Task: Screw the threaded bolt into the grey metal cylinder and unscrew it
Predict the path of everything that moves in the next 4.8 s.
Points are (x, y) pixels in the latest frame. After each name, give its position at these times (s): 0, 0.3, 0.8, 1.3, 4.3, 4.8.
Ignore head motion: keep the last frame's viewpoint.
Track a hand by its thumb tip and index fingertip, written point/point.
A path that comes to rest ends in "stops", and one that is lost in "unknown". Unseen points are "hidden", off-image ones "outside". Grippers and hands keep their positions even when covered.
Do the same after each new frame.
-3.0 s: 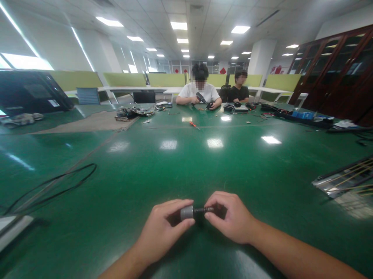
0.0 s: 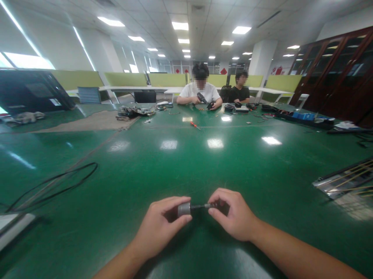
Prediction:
right hand: (212, 211)/(211, 210) (212, 212)/(212, 210) (213, 211)/(212, 210) (213, 211)/(213, 210) (202, 211)/(200, 225) (200, 215)/(200, 226)

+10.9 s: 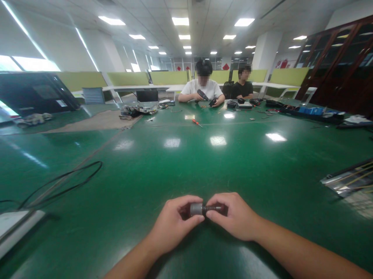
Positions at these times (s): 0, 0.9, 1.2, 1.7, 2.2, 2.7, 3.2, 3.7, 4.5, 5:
left hand: (202, 219)/(204, 207) (202, 217)/(203, 205) (201, 217)/(203, 206) (201, 216)/(203, 205) (200, 216)/(201, 204) (200, 215)/(200, 202) (199, 215)/(199, 202) (198, 213)/(198, 201) stops
right hand: (209, 215)/(207, 214) (211, 215)/(208, 213) (211, 214)/(209, 213) (213, 213)/(210, 213) (213, 212)/(211, 212) (213, 211)/(212, 211) (214, 211)/(213, 212) (215, 209)/(214, 209) (217, 208)/(215, 208) (218, 208)/(216, 208)

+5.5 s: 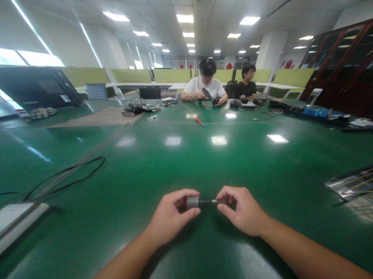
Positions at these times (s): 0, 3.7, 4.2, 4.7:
grey metal cylinder: (193, 201) hidden hidden (160, 212)
right hand: (220, 206)/(219, 207) (212, 258)/(200, 245) (210, 259)/(199, 244) (215, 216)/(207, 204)

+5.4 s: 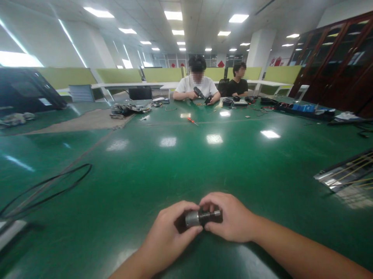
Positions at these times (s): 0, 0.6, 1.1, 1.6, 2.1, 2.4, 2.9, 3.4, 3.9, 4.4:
right hand: (210, 227)/(202, 212) (207, 230)/(202, 218) (209, 226)/(202, 216) (205, 224)/(202, 217) (206, 222)/(203, 221) stops

